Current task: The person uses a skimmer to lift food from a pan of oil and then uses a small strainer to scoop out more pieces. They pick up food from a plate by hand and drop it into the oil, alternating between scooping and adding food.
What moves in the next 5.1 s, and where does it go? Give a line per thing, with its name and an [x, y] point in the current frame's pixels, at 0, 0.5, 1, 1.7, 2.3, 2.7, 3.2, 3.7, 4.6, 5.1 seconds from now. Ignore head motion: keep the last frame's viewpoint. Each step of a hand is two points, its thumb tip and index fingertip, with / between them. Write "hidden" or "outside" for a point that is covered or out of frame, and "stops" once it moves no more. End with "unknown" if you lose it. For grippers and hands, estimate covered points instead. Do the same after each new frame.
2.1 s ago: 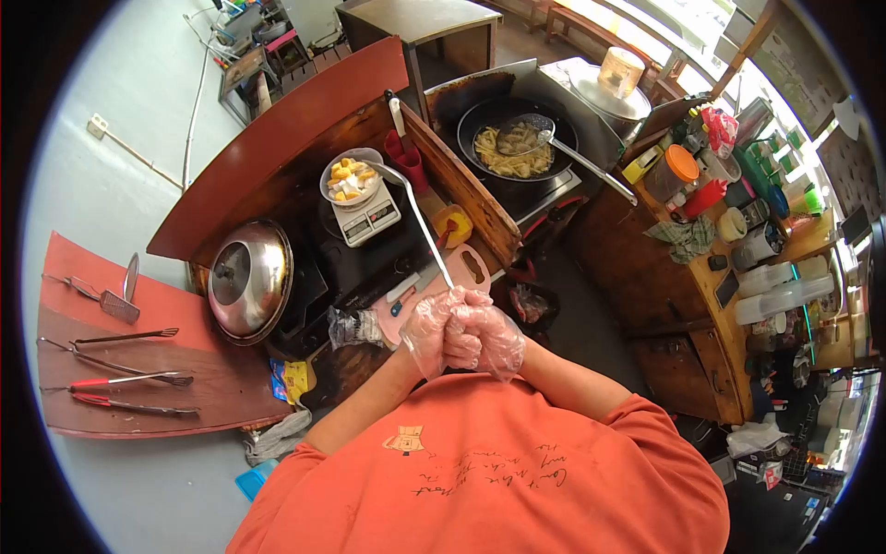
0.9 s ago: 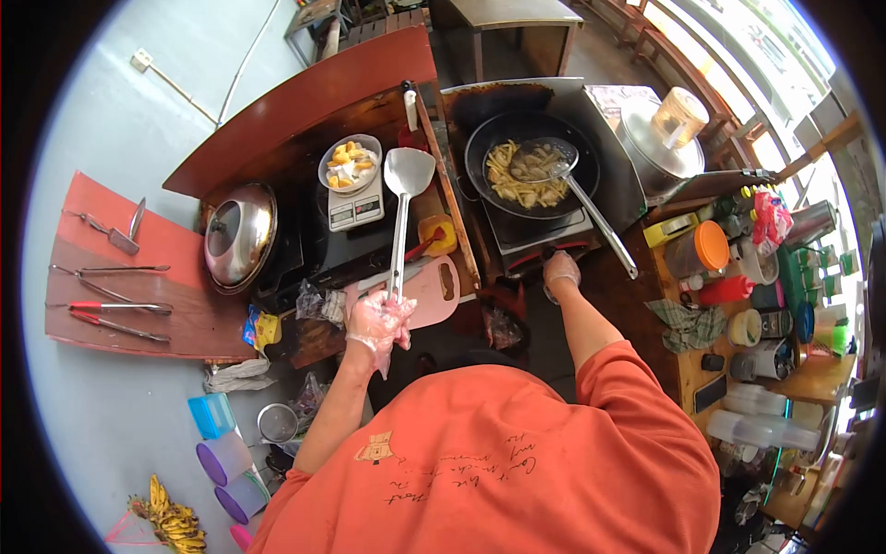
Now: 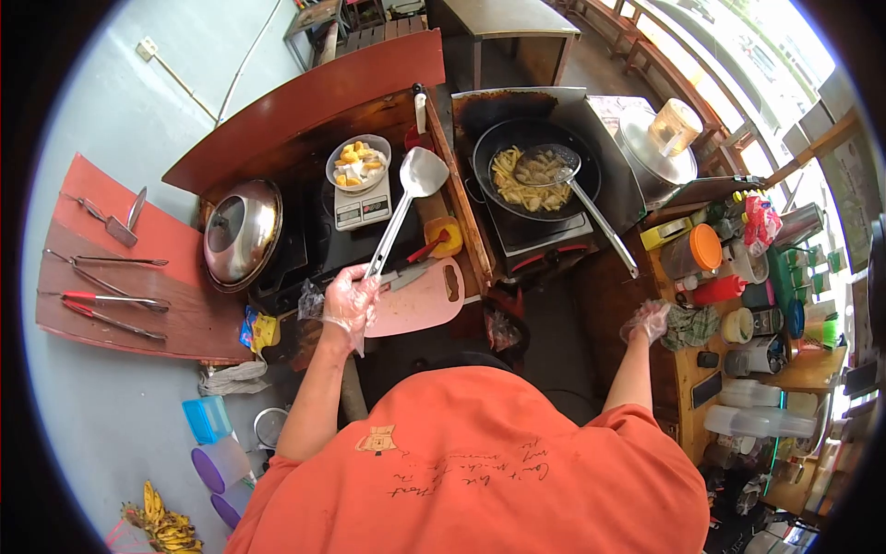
long-handled metal spatula: [404, 204] [466, 136] [483, 151] [503, 190] [541, 176] [500, 136] [485, 152] [500, 201] [514, 182] [543, 164]
mesh skimmer with steel handle: [572, 186] [572, 185] [589, 170] [586, 197] [586, 193] [595, 182] [598, 177] [584, 196] [580, 201] [579, 206]
batch of fries and sausage pieces: [529, 181] [529, 181] [529, 181] [529, 181] [537, 190] [542, 187] [542, 187] [542, 187] [551, 174] [558, 180]
left hand: [378, 275]/[373, 268] [433, 173]/[427, 164] [452, 150]/[443, 150] [474, 174]/[471, 179] [501, 184]/[497, 176] [476, 146]/[469, 142] [453, 144]/[448, 146] [471, 174]/[465, 175] [497, 174]/[496, 182] [502, 182]/[501, 174]
right hand: [665, 300]/[653, 297] [617, 244]/[625, 249] [618, 229]/[622, 243] [618, 244]/[618, 261] [619, 243]/[617, 256] [608, 238]/[607, 261] [611, 239]/[610, 257] [613, 254]/[616, 274] [616, 251]/[614, 269] [613, 263]/[614, 281]

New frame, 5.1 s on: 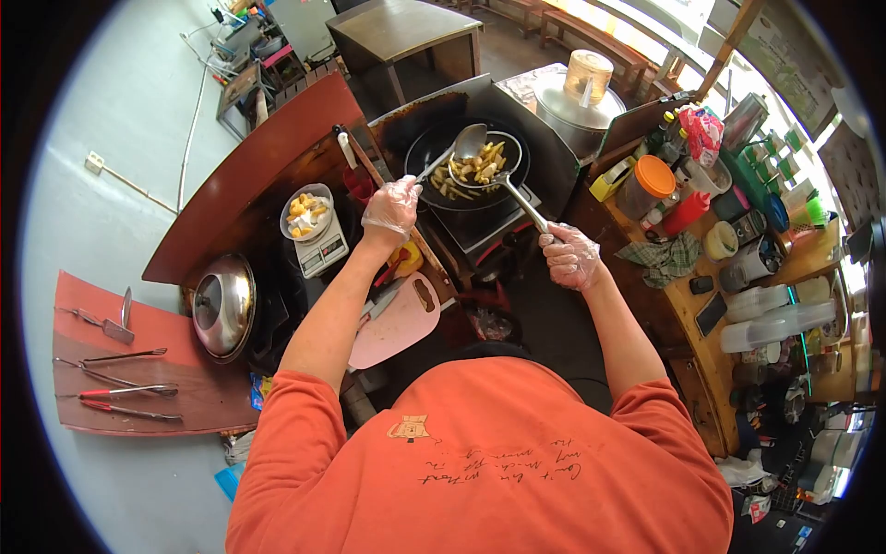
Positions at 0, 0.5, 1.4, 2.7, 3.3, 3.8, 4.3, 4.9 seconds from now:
long-handled metal spatula: [448, 155] [454, 164] [409, 180] [447, 175] [429, 166] [439, 164] [407, 160] [406, 169]
mesh skimmer with steel handle: [505, 181] [510, 183] [521, 167] [526, 181] [519, 183] [495, 182] [494, 185] [502, 163]
batch of fries and sausage pieces: [479, 165] [489, 164] [496, 150] [502, 164] [499, 168] [473, 167] [467, 170] [467, 174]
left hand: [417, 184]/[415, 178] [419, 196]/[416, 189] [389, 180]/[385, 189] [429, 176]/[437, 184] [405, 176]/[411, 186] [416, 191]/[415, 190] [391, 185]/[388, 185] [391, 187]/[388, 187]
right hand: [552, 221]/[555, 236] [551, 224]/[555, 240] [563, 211]/[567, 228] [574, 226]/[574, 242] [558, 218]/[561, 233] [530, 211]/[535, 225] [524, 226]/[534, 239] [536, 231]/[544, 238]

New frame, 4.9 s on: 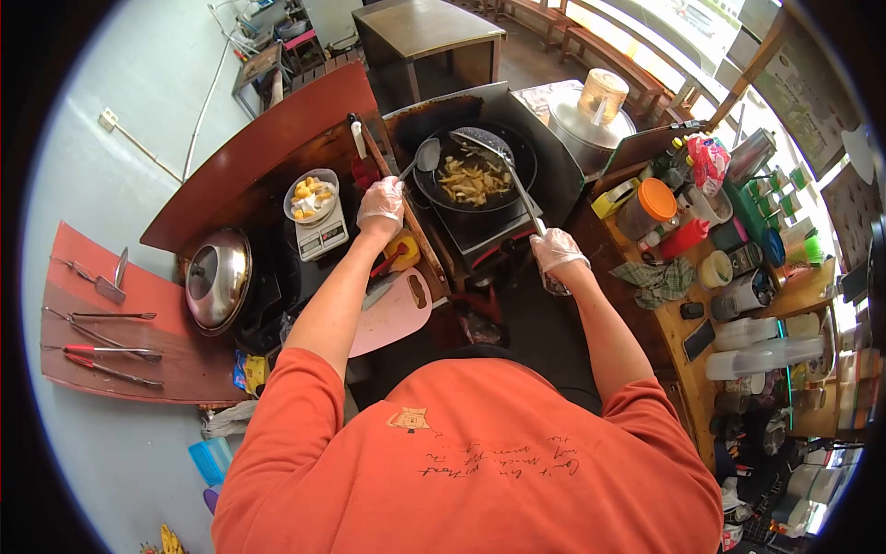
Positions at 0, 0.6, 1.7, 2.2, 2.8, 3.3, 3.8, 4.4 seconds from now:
long-handled metal spatula: [415, 163] [442, 177] [454, 190] [448, 194] [448, 203] [437, 191] [471, 149] [428, 177]
mesh skimmer with steel handle: [509, 169] [514, 171] [523, 166] [509, 172] [502, 181] [517, 161] [516, 171] [533, 158]
left hand: [399, 179]/[396, 179] [424, 195]/[419, 194] [419, 199]/[423, 204] [415, 191]/[418, 199] [420, 198]/[418, 206] [404, 197]/[406, 203] [450, 169]/[450, 164] [401, 174]/[399, 176]
right hand: [536, 239]/[542, 247] [547, 235]/[550, 250] [554, 230]/[562, 243] [531, 236]/[536, 250] [514, 245]/[519, 261] [525, 224]/[527, 241] [549, 206]/[552, 216] [566, 198]/[570, 210]

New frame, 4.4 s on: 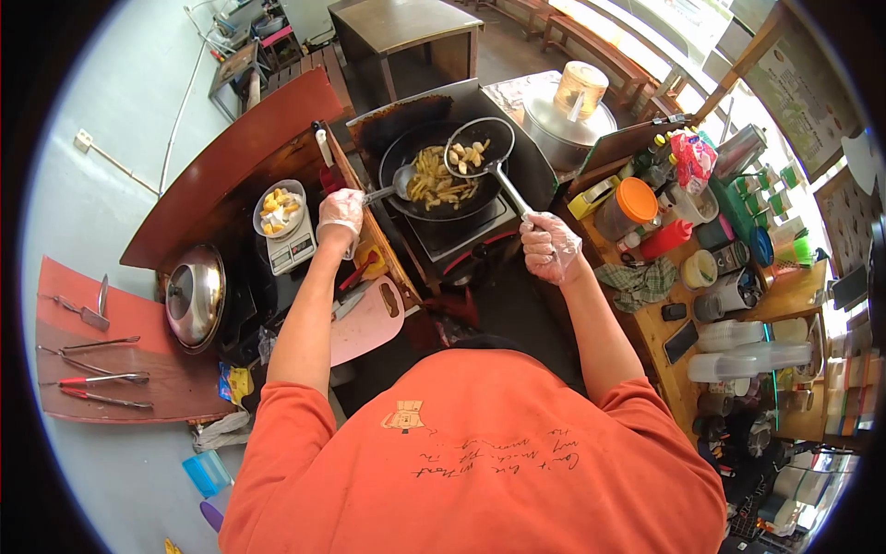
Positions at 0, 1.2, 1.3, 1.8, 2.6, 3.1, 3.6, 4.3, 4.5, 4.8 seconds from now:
long-handled metal spatula: [389, 190] [423, 189] [423, 187] [411, 184] [390, 150] [385, 190] [396, 212] [428, 162] [402, 138] [399, 153]
mesh skimmer with steel handle: [496, 169] [505, 192] [504, 193] [487, 191] [489, 171] [494, 166] [489, 180] [482, 191] [487, 184] [498, 173]
batch of fries and sausage pieces: [440, 179] [440, 179] [440, 179] [431, 182] [447, 176] [447, 180] [444, 185] [449, 184] [456, 175] [463, 162]
left hand: [360, 189]/[359, 190] [405, 191]/[408, 196] [403, 190]/[407, 192] [387, 197]/[390, 198] [368, 165]/[366, 162] [347, 180]/[345, 189] [352, 198]/[356, 202] [389, 171]/[390, 166] [373, 154]/[372, 151] [364, 154]/[363, 154]
right hand: [533, 210]/[535, 224] [537, 235]/[540, 250] [533, 235]/[535, 250] [506, 221]/[507, 233] [515, 216]/[520, 230] [537, 205]/[544, 222] [540, 210]/[547, 227] [529, 221]/[527, 237] [532, 218]/[530, 235] [539, 213]/[537, 231]

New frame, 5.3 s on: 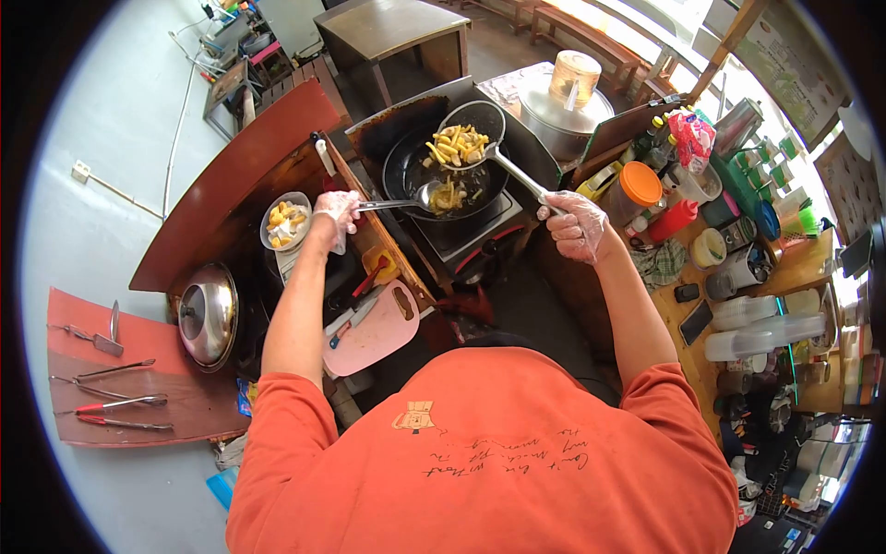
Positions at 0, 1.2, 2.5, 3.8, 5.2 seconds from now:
long-handled metal spatula: [407, 202] [425, 175] [399, 206] [408, 152] [398, 205]
mesh skimmer with steel handle: [493, 151] [499, 189] stops
batch of fries and sausage pieces: [457, 145] [470, 182] [456, 187] [472, 183] [464, 183]
left hand: [357, 193]/[358, 198] [400, 189]/[403, 194] [355, 194]/[358, 198] [378, 171]/[379, 167] [347, 188]/[351, 195]
right hand: [550, 192]/[552, 209] [517, 223]/[523, 233] [533, 230]/[544, 242] [532, 224]/[536, 238] [525, 241]/[535, 255]

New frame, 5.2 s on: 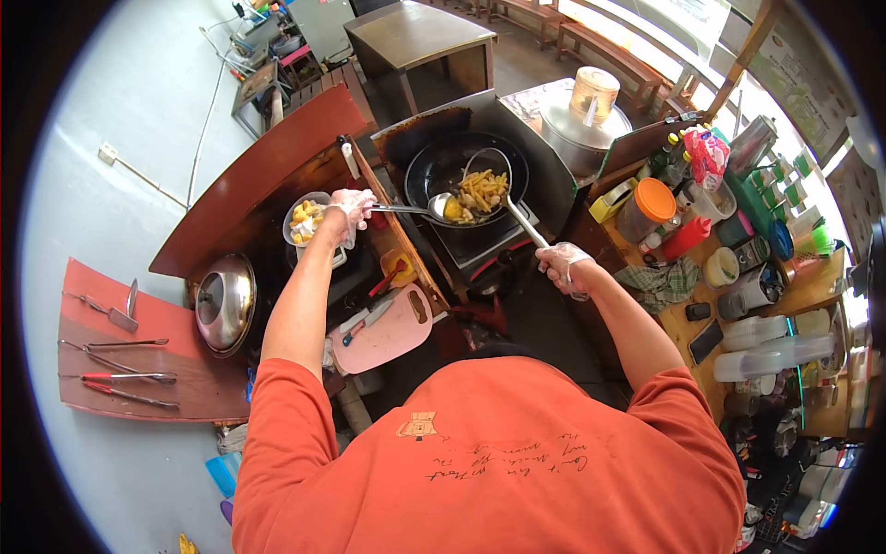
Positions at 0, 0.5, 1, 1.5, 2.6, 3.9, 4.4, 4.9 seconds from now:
long-handled metal spatula: [418, 209] [433, 189] [422, 176] [423, 213] [412, 169] [425, 206] [452, 200] [453, 184]
mesh skimmer with steel handle: [508, 199] [502, 203] [519, 187] [521, 196] [503, 204] [500, 159] [523, 172] [526, 195]
batch of fries and sausage pieces: [482, 191] [481, 200] [491, 178] [488, 192] [476, 193] [469, 150] [491, 164] [498, 188]
left hand: [370, 190]/[374, 197] [379, 176]/[385, 183] [380, 172]/[380, 176] [375, 198]/[374, 208] [380, 199]/[380, 193] [397, 204]/[406, 219] [433, 208]/[436, 214] [427, 202]/[431, 207]
right hand: [538, 249]/[547, 264] [538, 236]/[545, 248] [553, 227]/[562, 240] [560, 239]/[568, 243] [546, 237]/[556, 248] [553, 194]/[564, 205] [570, 211]/[581, 223] [569, 233]/[580, 242]

